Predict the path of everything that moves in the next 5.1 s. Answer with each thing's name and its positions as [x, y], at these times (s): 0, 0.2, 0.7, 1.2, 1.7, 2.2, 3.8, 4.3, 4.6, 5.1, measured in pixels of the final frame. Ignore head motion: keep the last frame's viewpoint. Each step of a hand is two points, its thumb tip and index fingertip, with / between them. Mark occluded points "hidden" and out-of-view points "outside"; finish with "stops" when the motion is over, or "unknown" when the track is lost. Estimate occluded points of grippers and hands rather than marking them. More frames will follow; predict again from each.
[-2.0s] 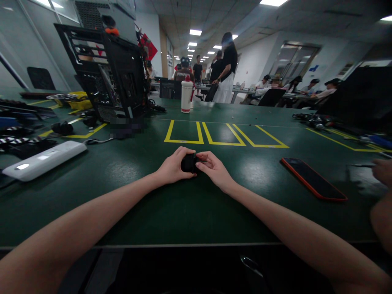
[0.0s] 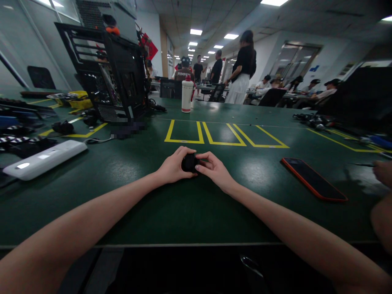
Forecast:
black round plastic housing: [188, 163] [188, 163] [188, 163] [188, 162] [183, 158] [174, 180] hidden hidden hidden hidden
black screw-on cap: [197, 163] [197, 162] [198, 162] [203, 164] [208, 166] [209, 184] hidden hidden hidden hidden
left hand: [196, 175]/[195, 154] [196, 175]/[195, 153] [196, 174]/[196, 153] [196, 173]/[196, 152] [191, 164]/[188, 150] [182, 188]/[181, 166] unknown
right hand: [198, 168]/[198, 159] [199, 166]/[198, 156] [199, 165]/[198, 157] [201, 169]/[200, 155] [203, 169]/[203, 159] [207, 189]/[202, 173] [243, 211]/[237, 199] [240, 213]/[234, 201] [239, 214]/[233, 201] [205, 181]/[200, 172]

